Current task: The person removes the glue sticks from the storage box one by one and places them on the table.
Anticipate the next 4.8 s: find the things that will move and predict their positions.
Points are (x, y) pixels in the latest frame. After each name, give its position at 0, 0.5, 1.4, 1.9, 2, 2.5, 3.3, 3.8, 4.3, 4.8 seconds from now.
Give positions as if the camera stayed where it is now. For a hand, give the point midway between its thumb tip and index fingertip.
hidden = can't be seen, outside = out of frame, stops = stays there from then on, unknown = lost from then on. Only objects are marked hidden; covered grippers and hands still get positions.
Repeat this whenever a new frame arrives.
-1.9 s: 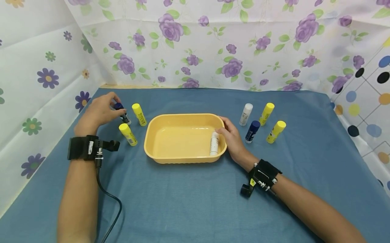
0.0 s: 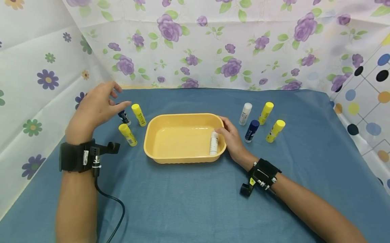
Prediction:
left hand: (126, 99) (135, 100) (160, 113) (168, 118) (169, 119) (172, 121) (176, 124) (179, 128) (183, 130) (187, 132)

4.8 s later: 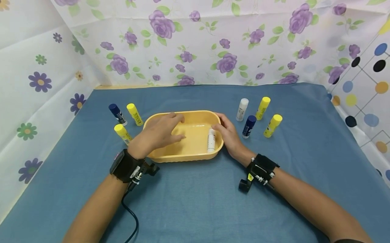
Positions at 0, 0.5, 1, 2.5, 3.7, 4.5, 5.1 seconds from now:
left hand: (183, 130) (187, 132) (192, 135) (209, 140) (208, 140) (207, 140) (205, 135)

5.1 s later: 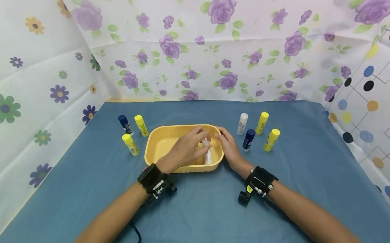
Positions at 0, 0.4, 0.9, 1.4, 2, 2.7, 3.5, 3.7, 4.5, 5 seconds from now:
white glue stick: (207, 152) (212, 153) (209, 154) (205, 152) (198, 149) (193, 145) (188, 140) (187, 140) (183, 136) (178, 132)
left hand: (207, 144) (212, 148) (210, 152) (206, 149) (202, 144) (196, 139) (191, 133) (191, 133) (186, 128) (181, 124)

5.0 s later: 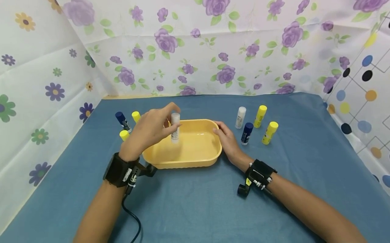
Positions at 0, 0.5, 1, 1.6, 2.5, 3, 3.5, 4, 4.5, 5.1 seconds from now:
white glue stick: (175, 128) (167, 122) (161, 119) (150, 115) (134, 112) (122, 110) (117, 111) (111, 121) (111, 129) (114, 138)
left hand: (177, 119) (169, 114) (162, 111) (150, 106) (134, 103) (122, 101) (116, 102) (111, 115) (112, 123) (109, 132)

